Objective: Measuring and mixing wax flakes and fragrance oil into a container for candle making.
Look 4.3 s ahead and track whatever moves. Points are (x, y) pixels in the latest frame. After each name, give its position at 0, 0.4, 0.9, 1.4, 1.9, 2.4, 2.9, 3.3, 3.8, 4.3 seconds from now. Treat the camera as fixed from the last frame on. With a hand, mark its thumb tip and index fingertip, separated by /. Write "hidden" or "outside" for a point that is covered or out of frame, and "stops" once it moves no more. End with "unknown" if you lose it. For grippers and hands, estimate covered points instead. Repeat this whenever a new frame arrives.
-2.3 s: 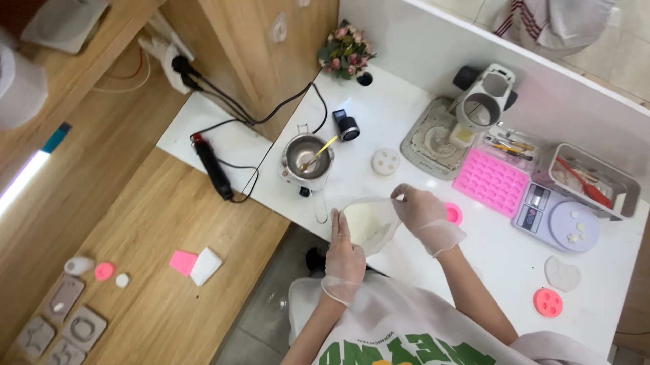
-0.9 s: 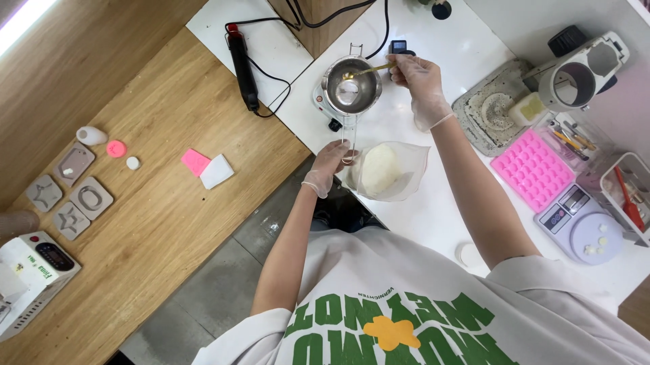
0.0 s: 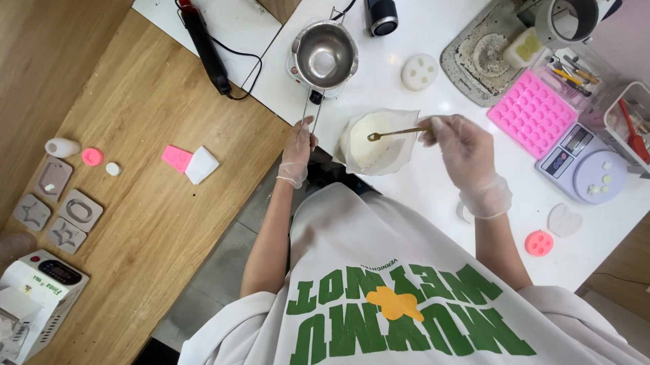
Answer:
long gold spoon: (398, 132) (383, 126) (377, 123) (390, 122) (397, 105) (404, 62) (333, 51) (408, 80) (372, 114) (387, 115)
clear zip bag of wax flakes: (378, 142) (378, 142) (368, 138) (373, 133) (372, 117) (362, 111) (366, 118) (365, 111) (369, 118) (376, 123)
left hand: (303, 125)/(314, 120) (354, 142)/(345, 133) (346, 144)/(362, 121) (349, 152)/(351, 105) (352, 132)/(343, 89) (343, 131)/(334, 89) (349, 130)/(338, 87) (348, 131)/(339, 88) (354, 145)/(356, 100) (357, 147)/(360, 103)
right hand: (430, 120)/(420, 127) (394, 129)/(389, 127) (384, 119)/(381, 125) (411, 105)/(397, 114) (435, 79)/(420, 92) (454, 28)/(439, 44) (340, 46)/(340, 47) (459, 54)/(436, 64) (381, 107)/(374, 113) (401, 104)/(388, 109)

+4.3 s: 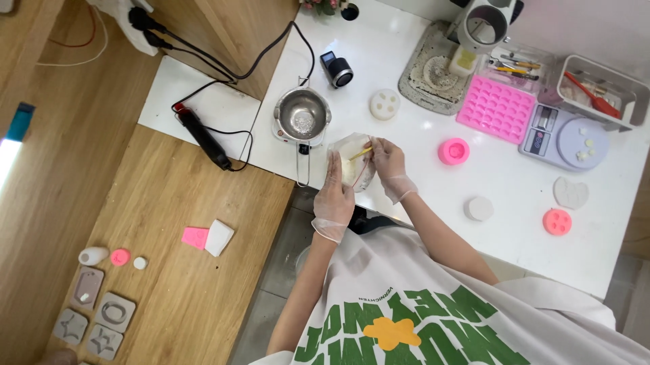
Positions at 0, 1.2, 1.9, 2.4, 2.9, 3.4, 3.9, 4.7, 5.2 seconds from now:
long gold spoon: (363, 152) (353, 112) (341, 109) (345, 156) (356, 151) (360, 144) (335, 107) (358, 151) (350, 152)
clear zip bag of wax flakes: (353, 161) (339, 163) (338, 164) (339, 170) stops
left hand: (343, 185)/(336, 148) (325, 182)/(315, 148) (324, 184)/(313, 151) (335, 188)/(328, 154) (320, 186)/(307, 151) (323, 186)/(312, 150) (321, 182)/(308, 150) (328, 188)/(316, 154) (332, 191)/(320, 156)
right hand: (374, 140)/(364, 147) (383, 79)/(370, 94) (373, 83)/(360, 92) (350, 148)/(346, 156) (375, 128)/(363, 141) (386, 116)/(375, 130) (367, 73)/(354, 88) (368, 142)/(364, 147) (357, 141)/(353, 153)

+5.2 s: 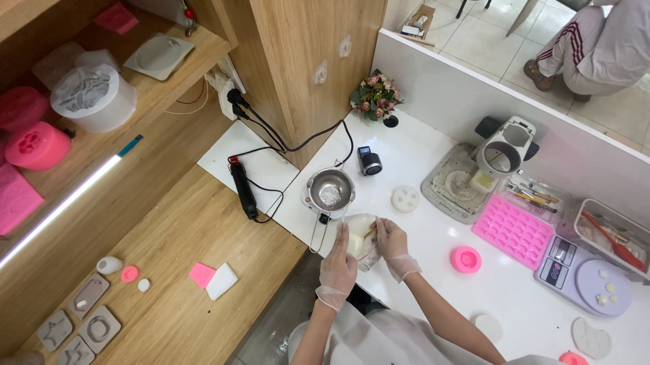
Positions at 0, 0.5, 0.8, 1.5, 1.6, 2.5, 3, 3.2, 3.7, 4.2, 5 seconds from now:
long gold spoon: (371, 229) (382, 225) (380, 222) (370, 180) (347, 182) (365, 237) (379, 231) (379, 231) (378, 205) (336, 186) (364, 237)
left hand: (348, 259)/(345, 225) (344, 252)/(340, 220) (346, 251)/(342, 217) (343, 251)/(338, 218) (343, 251)/(337, 218) (350, 257)/(357, 224) (345, 255)/(345, 220) (346, 255)/(345, 219) (344, 254)/(340, 218) (342, 260)/(339, 225) (343, 247)/(346, 221)
right hand: (379, 221)/(373, 231) (401, 213)/(389, 220) (405, 208)/(392, 216) (399, 165)/(386, 172) (361, 171)/(358, 178) (374, 229)/(368, 237) (399, 217)/(388, 225) (403, 215)/(392, 224) (406, 184)/(393, 193) (340, 178)/(341, 179) (372, 230)/(369, 236)

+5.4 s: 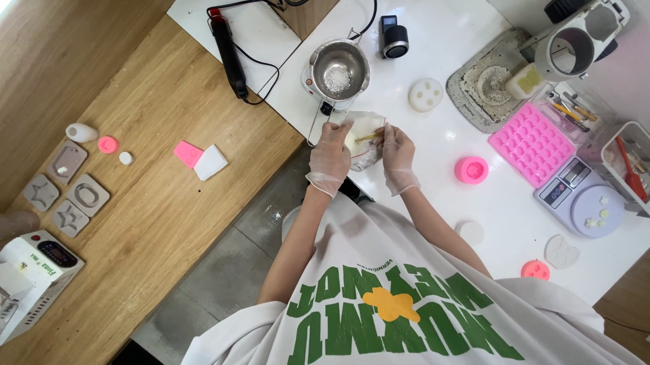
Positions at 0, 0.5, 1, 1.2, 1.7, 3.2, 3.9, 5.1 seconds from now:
long gold spoon: (372, 135) (389, 129) (396, 78) (364, 59) (398, 109) (384, 67) (386, 102) (384, 131)
left hand: (343, 147)/(350, 125) (348, 149)/(354, 109) (347, 146)/(350, 108) (346, 147)/(349, 110) (348, 148)/(351, 112) (346, 149)/(347, 111) (346, 140)/(343, 108) (343, 131)/(349, 105)
right hand: (388, 125)/(377, 131) (423, 115)/(408, 122) (442, 60)/(422, 69) (378, 46)/(372, 53) (442, 97)/(423, 103) (428, 48)/(409, 54) (418, 82)/(401, 93) (412, 116)/(398, 123)

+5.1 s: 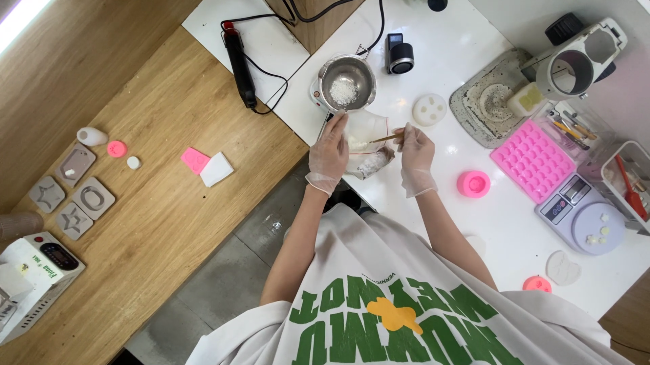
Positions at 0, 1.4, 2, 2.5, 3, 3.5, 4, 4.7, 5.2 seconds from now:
long gold spoon: (383, 139) (379, 124) (378, 142) (383, 138) (393, 99) (361, 78) (369, 144) (383, 143) (394, 110)
right hand: (410, 124)/(396, 132) (401, 108)/(392, 121) (403, 132)/(390, 137) (420, 124)/(404, 131) (436, 85)/(417, 90) (369, 80)/(372, 84) (378, 135)/(380, 140) (415, 131)/(402, 136) (435, 96)/(419, 102)

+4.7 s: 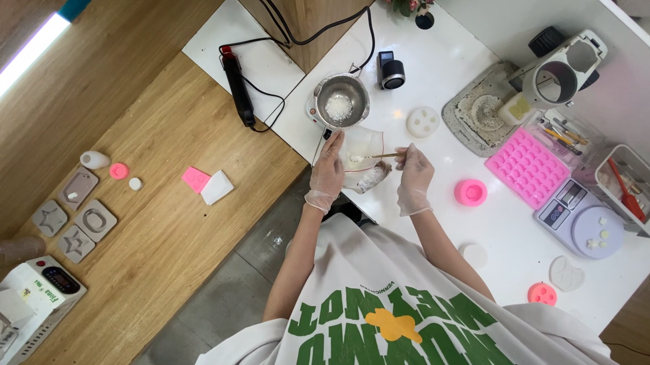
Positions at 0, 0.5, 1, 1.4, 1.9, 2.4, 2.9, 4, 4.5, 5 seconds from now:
long gold spoon: (381, 156) (390, 124) (362, 91) (381, 129) (372, 161) (380, 160) (385, 139) (374, 158) (373, 163) (378, 163)
right hand: (412, 144)/(399, 149) (429, 110)/(413, 116) (375, 90)/(371, 90) (407, 114)/(396, 121) (390, 151)/(379, 158) (413, 151)/(399, 156) (419, 128)/(404, 133) (374, 160)/(377, 157) (387, 155)/(376, 162) (410, 156)/(394, 161)

